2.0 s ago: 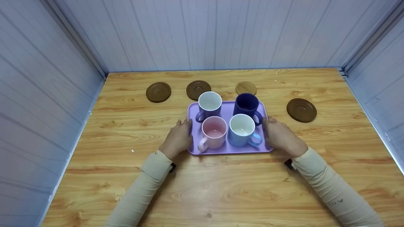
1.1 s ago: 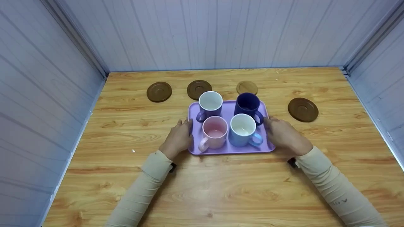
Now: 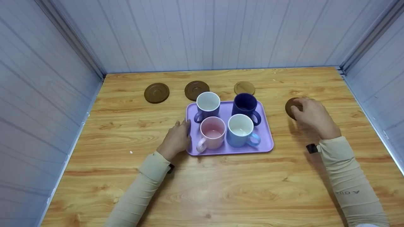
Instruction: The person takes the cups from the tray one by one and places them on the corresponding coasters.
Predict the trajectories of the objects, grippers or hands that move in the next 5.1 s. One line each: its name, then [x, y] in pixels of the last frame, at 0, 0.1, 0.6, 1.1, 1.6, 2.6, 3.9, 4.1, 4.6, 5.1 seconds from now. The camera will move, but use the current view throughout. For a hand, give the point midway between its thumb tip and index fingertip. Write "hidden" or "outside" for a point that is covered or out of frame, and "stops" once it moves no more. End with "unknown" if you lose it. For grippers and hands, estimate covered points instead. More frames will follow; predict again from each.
dark brown round coaster: [300, 109] [300, 109] [299, 109] [299, 109] [299, 109] [291, 101] [280, 89] stops
right hand: [290, 103] [290, 103] [290, 102] [287, 104] [287, 104] [280, 98] [269, 85] [269, 84] [269, 84] [271, 82]

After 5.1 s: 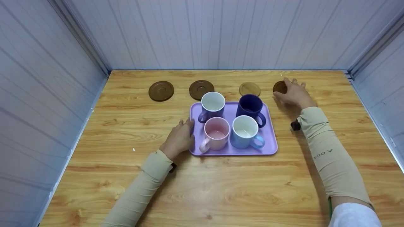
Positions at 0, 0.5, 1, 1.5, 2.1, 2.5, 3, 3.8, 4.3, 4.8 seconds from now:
left hand: [191, 125] [191, 125] [191, 124] [191, 125] [191, 125] [190, 125] [191, 123] [201, 114] [203, 118] [203, 118]
right hand: [277, 84] [283, 83] [279, 99] [268, 117] [265, 123] stops

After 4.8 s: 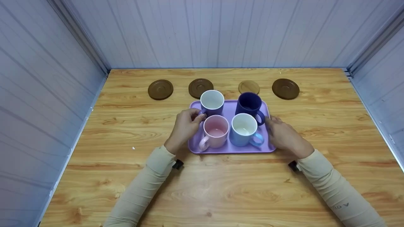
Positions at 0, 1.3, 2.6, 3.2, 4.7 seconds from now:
purple mug with white interior: [212, 105] [197, 91] [157, 73] [157, 77] [157, 79]
left hand: [203, 116] [186, 99] [153, 80] [154, 84] [154, 86]

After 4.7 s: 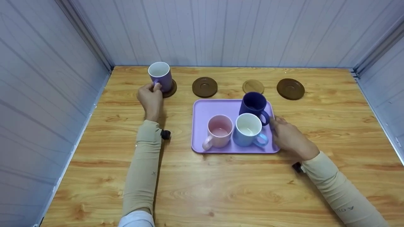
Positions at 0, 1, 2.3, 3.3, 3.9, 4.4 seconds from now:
left hand: [158, 84] [147, 78] [196, 109] [206, 138] [209, 143] [209, 144]

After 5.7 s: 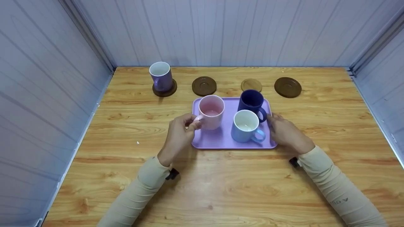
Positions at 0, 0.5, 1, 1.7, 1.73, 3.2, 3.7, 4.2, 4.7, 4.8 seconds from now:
pink mug: [211, 112] [209, 96] [208, 80] [198, 64] [198, 63] [203, 73] [204, 75] stops
left hand: [199, 122] [195, 105] [194, 88] [189, 73] [189, 72] [202, 80] [202, 81] [202, 84] stops

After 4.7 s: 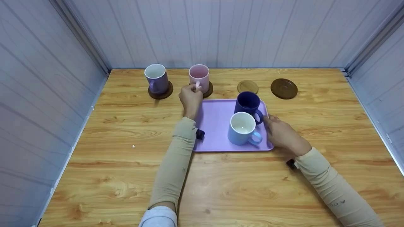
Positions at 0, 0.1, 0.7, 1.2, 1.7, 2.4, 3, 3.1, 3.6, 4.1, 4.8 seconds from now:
left hand: [199, 87] [199, 87] [198, 86] [188, 75] [194, 91] [192, 114] [194, 120] [193, 121] [191, 125] stops

